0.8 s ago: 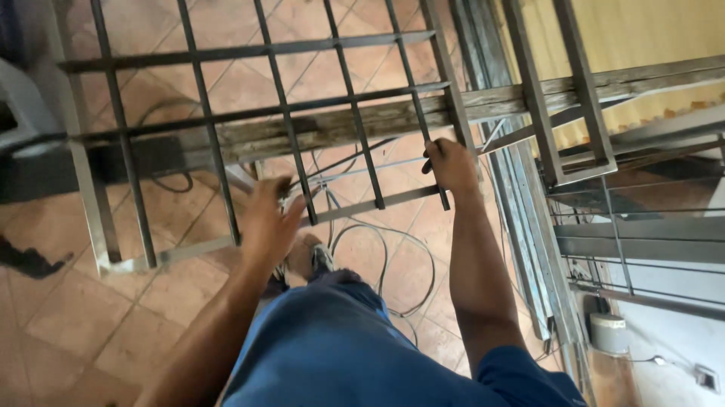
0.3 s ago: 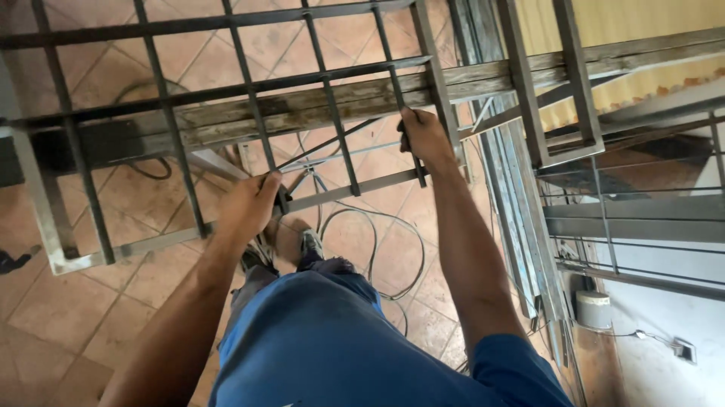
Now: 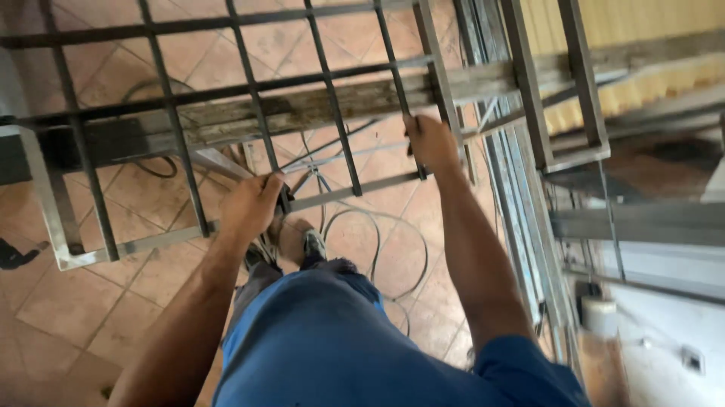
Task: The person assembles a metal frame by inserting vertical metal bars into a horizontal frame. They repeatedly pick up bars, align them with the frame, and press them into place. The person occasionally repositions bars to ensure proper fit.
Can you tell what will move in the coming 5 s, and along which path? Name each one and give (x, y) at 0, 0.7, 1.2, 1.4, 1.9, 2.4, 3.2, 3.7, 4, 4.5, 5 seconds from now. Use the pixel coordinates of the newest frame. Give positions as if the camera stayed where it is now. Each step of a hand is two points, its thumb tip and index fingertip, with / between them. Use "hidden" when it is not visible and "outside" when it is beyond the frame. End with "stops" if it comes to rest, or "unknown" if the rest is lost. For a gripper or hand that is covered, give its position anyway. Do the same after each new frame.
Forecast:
metal bar grid: (258, 93) (251, 91) (254, 96) (253, 93) (227, 55) (245, 62) (241, 82) (233, 76) (207, 111) (245, 70) (210, 56)
left hand: (279, 178)/(274, 198) (282, 173)/(280, 185) (287, 172)/(286, 183) (288, 170)/(288, 180) (207, 174)/(186, 184) (211, 175)/(210, 187) (115, 197)/(124, 215) (103, 191)/(91, 180) (97, 188)/(79, 185) (154, 119)/(136, 114) (148, 112)/(136, 107)
right hand: (404, 118)/(409, 140) (333, 155)/(338, 165) (337, 152)/(341, 163) (338, 149)/(339, 153) (290, 168)/(296, 155) (274, 156)/(277, 170) (271, 161)/(276, 175) (278, 160)/(280, 162) (275, 163)/(283, 170) (314, 78)/(319, 64) (317, 84)/(330, 39)

